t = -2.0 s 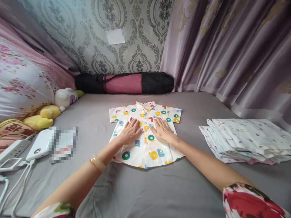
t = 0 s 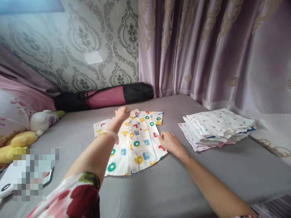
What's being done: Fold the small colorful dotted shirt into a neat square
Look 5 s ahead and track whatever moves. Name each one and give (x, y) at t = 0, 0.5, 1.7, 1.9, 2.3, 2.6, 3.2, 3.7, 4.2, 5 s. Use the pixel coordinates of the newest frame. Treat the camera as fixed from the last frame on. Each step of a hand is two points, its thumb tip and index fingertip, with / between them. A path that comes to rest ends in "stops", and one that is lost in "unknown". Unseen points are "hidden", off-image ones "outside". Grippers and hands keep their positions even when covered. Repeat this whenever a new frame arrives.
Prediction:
small white shirt with colorful print: (133, 140) (128, 139) (128, 140) (126, 141) stops
left hand: (129, 112)/(128, 111) (165, 118)/(162, 117) (143, 112)/(142, 112) (138, 114)/(136, 114) (133, 118)/(131, 117) (131, 120)/(135, 116) (122, 131)/(122, 126) (122, 134)/(121, 129) stops
right hand: (159, 135)/(160, 139) (162, 141)/(165, 143) (155, 147)/(151, 140) (154, 149)/(148, 143) (153, 153)/(144, 154) (149, 155)/(144, 158) (144, 137)/(141, 140) (132, 118)/(133, 114) (132, 118)/(133, 114) (129, 116)/(133, 112)

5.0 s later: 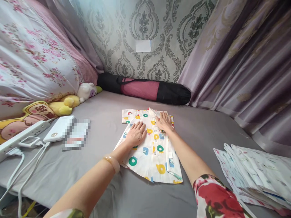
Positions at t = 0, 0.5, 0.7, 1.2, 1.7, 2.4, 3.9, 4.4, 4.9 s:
small white shirt with colorful print: (151, 144) (151, 144) (151, 144) (151, 144) (151, 144) (151, 144) (150, 139) (148, 145) (157, 146)
left hand: (146, 131)/(146, 125) (146, 131)/(146, 125) (146, 131)/(145, 125) (146, 131)/(145, 125) (146, 131)/(145, 125) (146, 131)/(145, 126) (143, 133)/(145, 131) (125, 140)/(123, 140) (143, 147)/(141, 145)
right hand: (157, 116)/(161, 113) (150, 116)/(152, 110) (148, 117)/(150, 112) (153, 117)/(155, 112) (155, 119)/(156, 114) (152, 117)/(152, 117) (124, 119)/(125, 118) (139, 115)/(138, 112) (154, 121)/(156, 114)

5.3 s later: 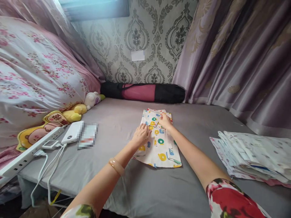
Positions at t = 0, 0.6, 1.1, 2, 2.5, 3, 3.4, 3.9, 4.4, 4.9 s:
left hand: (150, 131)/(148, 129) (151, 134)/(148, 127) (151, 134)/(149, 128) (152, 135)/(149, 128) (151, 135)/(150, 128) (151, 135)/(149, 128) (151, 135)/(149, 128) (151, 135)/(150, 128) (150, 141)/(149, 136) (152, 148)/(149, 138)
right hand: (160, 118)/(159, 114) (148, 118)/(149, 115) (147, 116)/(147, 113) (141, 115)/(143, 112) (145, 113)/(147, 110) (157, 113)/(162, 111) (156, 113)/(159, 111) (151, 119)/(152, 116) (157, 137)/(156, 130) (157, 144)/(156, 135)

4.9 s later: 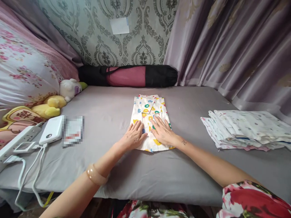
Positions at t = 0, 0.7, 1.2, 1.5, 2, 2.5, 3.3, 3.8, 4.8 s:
small white shirt with colorful print: (151, 122) (151, 122) (151, 122) (152, 122) (151, 116) stops
left hand: (147, 134)/(144, 125) (145, 151)/(144, 136) (128, 144)/(137, 144) (130, 140)/(136, 139) (134, 129)/(133, 134) (133, 125)/(130, 130) (146, 133)/(146, 123) (146, 131)/(146, 122) (146, 129)/(146, 121)
right hand: (152, 130)/(151, 121) (161, 141)/(158, 129) (174, 147)/(168, 144) (179, 142)/(167, 137) (173, 138)/(168, 138) (170, 129)/(173, 135) (158, 131)/(156, 123) (148, 136)/(146, 126) (155, 130)/(151, 121)

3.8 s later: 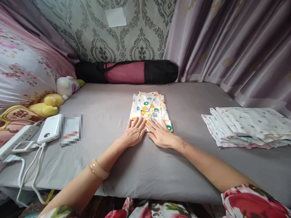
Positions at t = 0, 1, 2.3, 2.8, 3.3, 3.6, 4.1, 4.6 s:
small white shirt with colorful print: (150, 112) (150, 112) (150, 112) (150, 112) (150, 112) (150, 112) (150, 110) (151, 123)
left hand: (145, 129)/(146, 120) (145, 127)/(145, 118) (142, 121)/(140, 114) (147, 131)/(146, 122) (147, 131)/(145, 129) (145, 129)/(143, 132) (133, 127)/(140, 123) (129, 140)/(140, 138)
right hand: (147, 134)/(145, 124) (154, 128)/(150, 119) (157, 118)/(159, 110) (149, 134)/(146, 125) (151, 133)/(148, 121) (152, 132)/(149, 123) (171, 125)/(160, 120) (182, 138)/(165, 135)

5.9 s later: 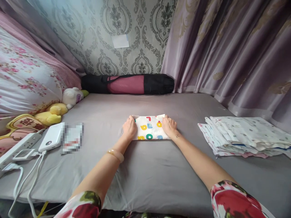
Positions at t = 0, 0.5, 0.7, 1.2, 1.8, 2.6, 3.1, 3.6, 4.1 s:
left hand: (132, 121)/(133, 121) (132, 119)/(131, 120) (134, 118)/(131, 120) (146, 123)/(145, 118) (146, 123)/(144, 118) (141, 126)/(139, 119) (147, 128)/(146, 122) (147, 130)/(145, 123) (142, 133)/(144, 125)
right hand: (165, 119)/(165, 120) (166, 121)/(164, 119) (167, 121)/(164, 119) (149, 123)/(147, 117) (149, 122)/(151, 116) (159, 125)/(159, 118) (151, 126)/(150, 118) (152, 128)/(154, 121) (161, 130)/(160, 122)

